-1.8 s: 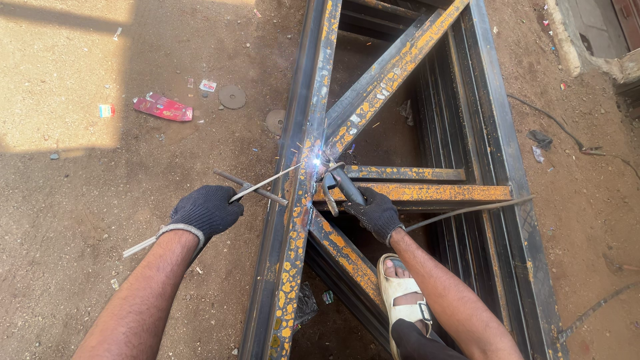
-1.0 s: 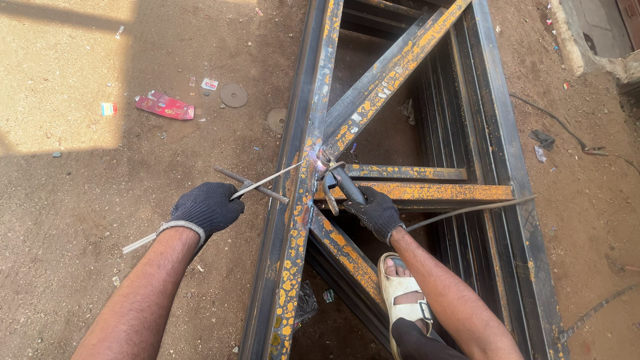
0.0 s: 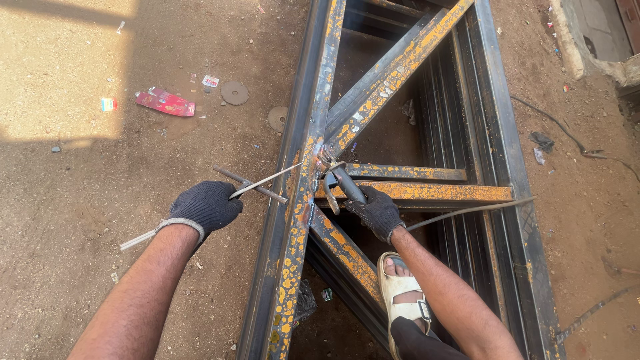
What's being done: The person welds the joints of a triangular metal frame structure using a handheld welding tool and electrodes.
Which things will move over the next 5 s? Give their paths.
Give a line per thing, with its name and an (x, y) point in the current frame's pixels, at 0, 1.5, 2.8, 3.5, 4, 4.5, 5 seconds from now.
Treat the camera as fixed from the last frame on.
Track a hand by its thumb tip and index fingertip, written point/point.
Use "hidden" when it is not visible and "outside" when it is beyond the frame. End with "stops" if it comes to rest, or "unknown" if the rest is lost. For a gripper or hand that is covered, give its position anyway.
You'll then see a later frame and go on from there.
welding electrode holder: (343, 181) (343, 184) (342, 185) (339, 186) (337, 188) (361, 192) (385, 196)
T-shaped metal chipping hammer: (245, 187) (245, 188) (243, 190) (245, 187) (248, 189) (314, 202) (345, 229)
welding electrode rod: (211, 204) (211, 205) (210, 207) (210, 204) (208, 206) (281, 209) (301, 246)
left hand: (240, 207)/(233, 205) (241, 206)/(233, 205) (239, 208)/(233, 205) (238, 207)/(232, 204) (236, 211)/(230, 208) (291, 218)/(283, 219) (315, 245)/(304, 243)
right hand: (347, 205)/(358, 192) (346, 207)/(357, 196) (345, 209)/(355, 200) (344, 211)/(352, 201) (340, 212)/(350, 200) (370, 208)/(359, 220) (391, 212)/(383, 217)

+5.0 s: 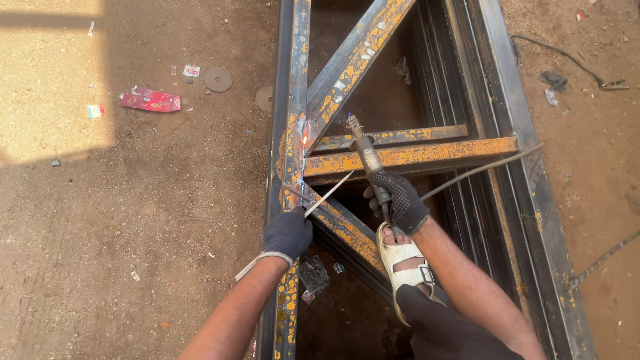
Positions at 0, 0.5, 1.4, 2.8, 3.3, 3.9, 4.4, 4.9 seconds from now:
welding electrode holder: (370, 162) (368, 165) (352, 172) (352, 162) (394, 141) (404, 138) (391, 145) (369, 174)
T-shaped metal chipping hammer: (302, 201) (302, 201) (315, 208) stops
welding electrode rod: (295, 224) (286, 221) (326, 208) (336, 178) (308, 165) (259, 147) (259, 136) (272, 127)
welding electrode rod: hidden hidden hidden hidden (312, 164) (265, 146) (267, 139) (274, 130)
left hand: (308, 221)/(299, 221) (302, 217)/(295, 205) (333, 177)/(341, 191) (351, 179)/(343, 176) (318, 157)/(311, 163) (292, 138)/(279, 148) (287, 135)/(273, 147) (293, 130)/(280, 126)
right hand: (377, 177)/(372, 184) (378, 184)/(374, 185) (371, 195)/(358, 195) (346, 200)/(352, 162) (397, 170)/(411, 134) (392, 164)/(412, 129) (383, 169)/(390, 143) (378, 206)/(377, 167)

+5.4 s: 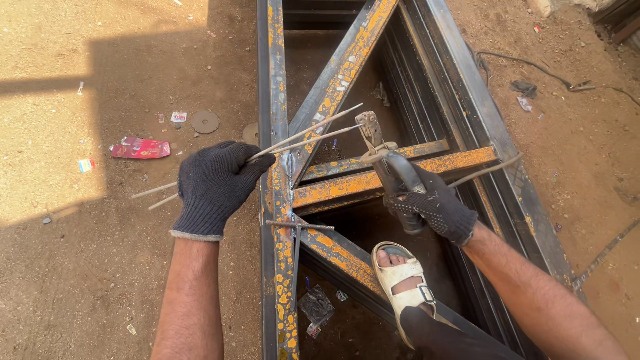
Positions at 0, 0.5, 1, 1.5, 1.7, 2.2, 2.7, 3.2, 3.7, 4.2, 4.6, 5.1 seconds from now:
welding electrode holder: (392, 170) (390, 174) (378, 180) (385, 181) (386, 183) (385, 185) (363, 214) (390, 212) (384, 237) (381, 243) (408, 222) (397, 199)
T-shaped metal chipping hammer: (298, 237) (298, 237) (298, 237) (298, 237) (298, 237) (298, 237) (298, 237) (298, 237) (298, 237) (284, 223) (290, 230) (187, 167)
welding electrode rod: (256, 156) (248, 159) (246, 160) (245, 162) (246, 164) (223, 168) (224, 178) (210, 173) (294, 225) (296, 231) (302, 260) (199, 200)
welding electrode rod: (250, 160) (236, 161) (232, 163) (234, 166) (235, 167) (247, 163) (267, 165) (283, 181) (322, 190) (315, 198) (334, 174) (322, 169)
left hand: (272, 162)/(258, 160) (272, 163)/(258, 158) (272, 166)/(257, 162) (270, 166)/(256, 162) (270, 166)/(256, 163) (243, 170)/(223, 171) (242, 174)/(227, 184) (221, 165)/(225, 179) (298, 216)/(294, 228) (308, 231)/(296, 243) (312, 253)/(301, 254) (212, 194)/(201, 199)
right hand: (397, 201)/(395, 167) (392, 209)/(392, 172) (388, 216)/(384, 177) (391, 216)/(390, 183) (392, 218)/(390, 182) (411, 195)/(386, 178) (368, 227)/(365, 192) (386, 245)/(386, 193) (377, 273)/(388, 218) (382, 276)/(386, 220) (393, 264)/(408, 206) (383, 245)/(403, 200)

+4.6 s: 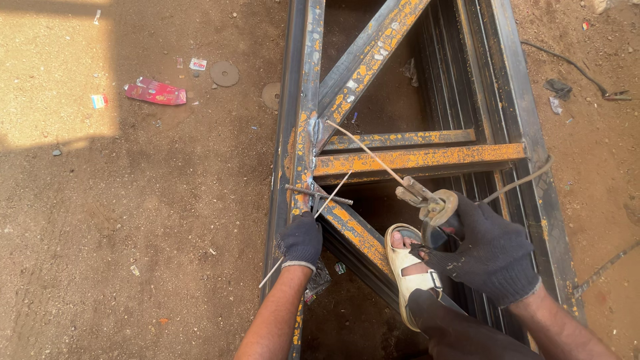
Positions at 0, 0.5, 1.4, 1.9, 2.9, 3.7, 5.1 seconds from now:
welding electrode holder: (437, 214) (429, 188) (409, 217) (402, 242) (414, 225) (412, 222) (407, 216)
T-shaped metal chipping hammer: (316, 203) (233, 121) (204, 139) (244, 141) (242, 147) stops
welding electrode rod: (306, 228) (214, 151) (201, 152) (239, 157) stops
welding electrode rod: (367, 150) (356, 143) (343, 162) (340, 189) (347, 169) stops
left hand: (318, 223)/(305, 222) (229, 148)/(216, 151) (214, 156)/(204, 161) (253, 157)/(247, 164) (255, 159)/(244, 163) (254, 159)/(246, 166) (257, 160)/(249, 165)
right hand: (413, 253)/(439, 198) (407, 233)/(434, 190) (396, 251)/(411, 203) (417, 268)/(407, 219) (403, 248)/(415, 207) stops

